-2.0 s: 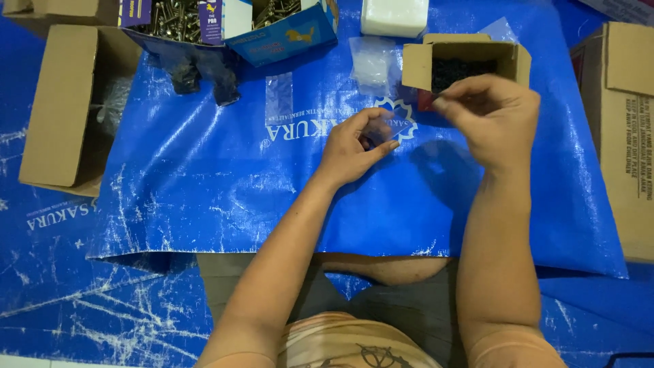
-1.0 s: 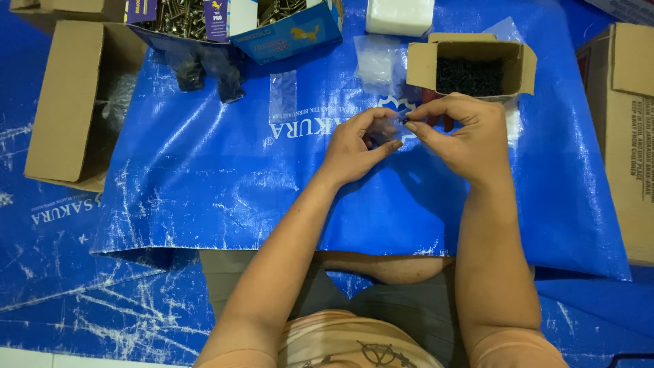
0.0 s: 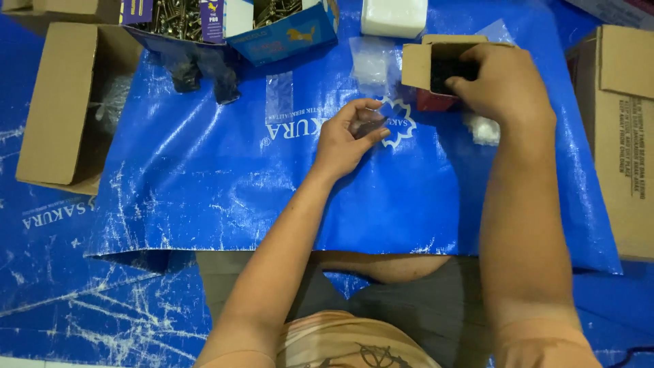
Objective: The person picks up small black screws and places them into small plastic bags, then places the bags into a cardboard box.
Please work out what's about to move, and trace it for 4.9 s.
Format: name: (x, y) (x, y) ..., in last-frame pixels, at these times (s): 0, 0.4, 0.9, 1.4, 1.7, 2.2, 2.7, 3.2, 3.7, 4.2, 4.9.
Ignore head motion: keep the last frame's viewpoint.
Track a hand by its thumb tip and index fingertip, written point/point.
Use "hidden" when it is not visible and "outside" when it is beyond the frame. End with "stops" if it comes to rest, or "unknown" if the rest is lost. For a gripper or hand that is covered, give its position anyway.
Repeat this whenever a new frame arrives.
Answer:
small clear plastic bag of black screws: (368, 123) (370, 120) (369, 120) (368, 119) (377, 127) stops
small black screw: hidden hidden hidden hidden hidden (433, 92) (397, 107) (392, 112) (392, 112) hidden hidden
left hand: (387, 137)/(379, 105) (388, 132)/(383, 105) (384, 137)/(382, 106) (385, 132)/(378, 93) (392, 138)/(393, 111) (393, 142)/(394, 122) (395, 137)/(392, 118) (395, 134)/(390, 118) (397, 137)/(396, 122) stops
right hand: (459, 87)/(471, 56) (442, 92)/(456, 64) (446, 97)/(446, 79) (453, 90)/(451, 75) (475, 80)/(467, 60) (436, 98)/(444, 86) (398, 112)/(407, 104) (395, 115)/(400, 107) (392, 114)/(400, 106) (393, 114)/(397, 107) (396, 125)/(390, 100)

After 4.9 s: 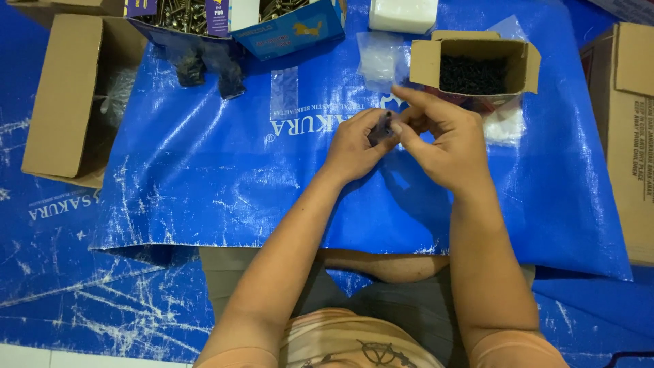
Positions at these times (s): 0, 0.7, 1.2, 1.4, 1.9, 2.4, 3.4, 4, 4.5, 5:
small clear plastic bag of black screws: (381, 129) (380, 131) (380, 106) (353, 105) (354, 118) (355, 128) (374, 139) (372, 145) stops
left hand: (403, 136)/(397, 121) (397, 137)/(395, 123) (415, 108)/(398, 83) (376, 98)/(368, 86) (372, 107)/(376, 103) (380, 126)/(375, 109) (388, 146)/(385, 127) (387, 144)/(388, 139) stops
right hand: (401, 123)/(396, 97) (393, 115)/(382, 101) (412, 123)/(403, 95) (413, 135)/(412, 126) (411, 136)/(409, 123) (419, 133)/(419, 126) (418, 122)/(404, 110) (398, 126)/(393, 121) (394, 132)/(389, 126) (389, 134)/(384, 121)

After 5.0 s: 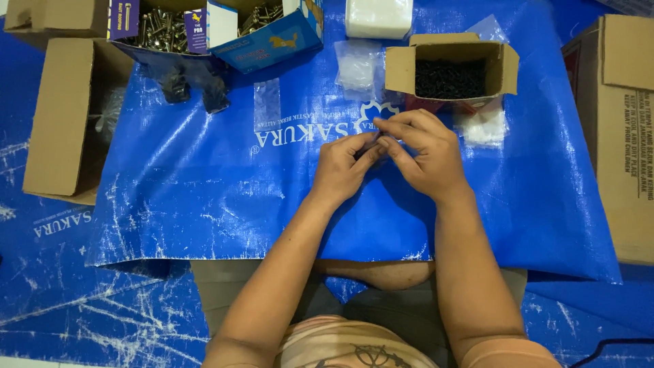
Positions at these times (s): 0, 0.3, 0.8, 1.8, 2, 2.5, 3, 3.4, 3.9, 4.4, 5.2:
small clear plastic bag of black screws: (370, 148) (376, 144) (418, 142) (458, 108) (449, 107) (453, 110) (452, 112) (450, 109) (462, 114) (473, 126) (462, 138)
left hand: (386, 145)/(383, 137) (372, 130)/(388, 130) (422, 122)/(444, 122) (481, 86)/(481, 71) (444, 80)/(464, 72) (446, 92)/(462, 87) (430, 108)/(439, 100) (479, 74)/(452, 93) (492, 60)/(497, 54) (429, 85)/(433, 81) (419, 90)/(417, 86)
right hand: (383, 135)/(378, 122) (393, 132)/(397, 97) (388, 148)/(394, 125) (435, 114)/(451, 92) (423, 114)/(438, 90) (418, 118)/(436, 90) (415, 122)/(433, 101) (413, 125)/(436, 103) (427, 114)/(460, 102) (431, 125)/(464, 118) (425, 143)/(461, 116)

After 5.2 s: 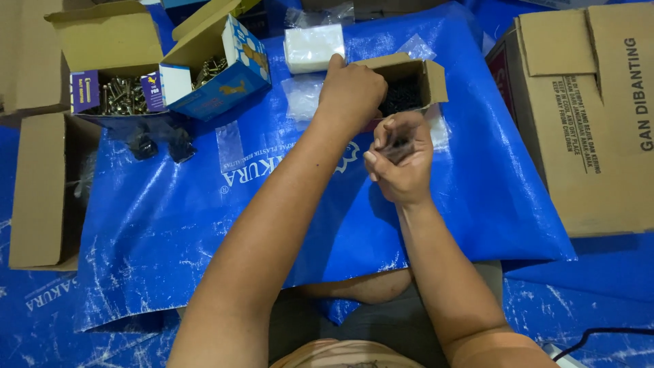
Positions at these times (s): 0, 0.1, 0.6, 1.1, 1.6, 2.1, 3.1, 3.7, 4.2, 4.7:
small clear plastic bag of black screws: (399, 145) (395, 138) (378, 136) (384, 145) (381, 148) (381, 144) (383, 140) stops
left hand: (367, 106)/(365, 103) (367, 98)/(366, 101) (374, 111)/(373, 107) (364, 98)/(366, 94) (371, 108)/(376, 102) (369, 105)/(381, 87) (374, 102)/(380, 95) (373, 94)/(382, 79) (380, 86)/(382, 65) (387, 116)/(400, 102)
right hand: (369, 156)/(393, 127) (364, 154)/(389, 129) (353, 145)/(370, 132) (354, 152)/(376, 138) (350, 156)/(372, 132) (352, 154)/(373, 133) (354, 150)/(376, 131) (358, 152)/(375, 131) (357, 151)/(375, 129) (353, 145)/(376, 131)

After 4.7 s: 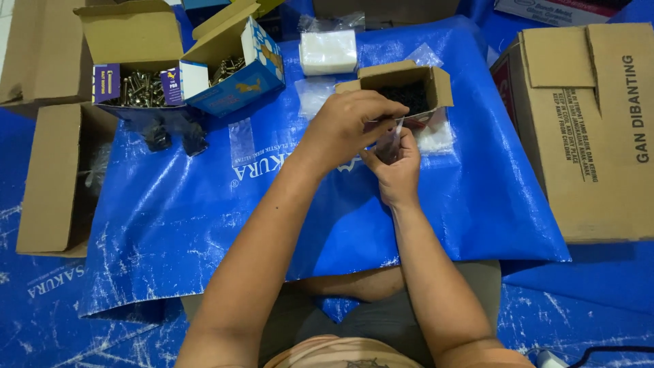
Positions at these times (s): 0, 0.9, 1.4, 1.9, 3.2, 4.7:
left hand: (392, 121)/(406, 108) (391, 123)/(411, 116) (396, 128)/(409, 107) (385, 115)/(402, 96) (396, 90)/(405, 78) (378, 109)/(391, 103)

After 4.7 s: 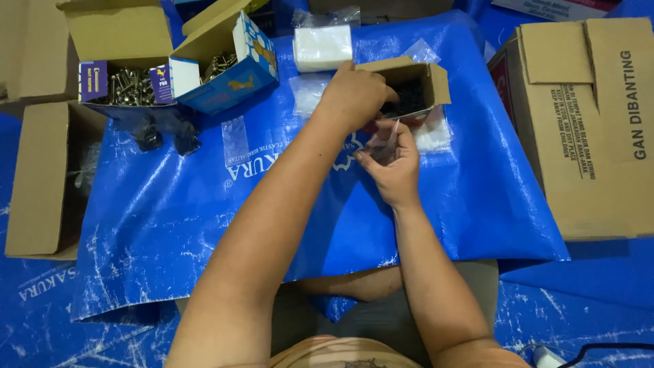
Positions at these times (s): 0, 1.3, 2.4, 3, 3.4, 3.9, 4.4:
left hand: (374, 107)/(387, 101) (379, 105)/(377, 111) (382, 102)/(385, 90) (386, 117)/(393, 111) (384, 116)/(390, 103) (381, 123)/(396, 96) (371, 96)/(381, 92)

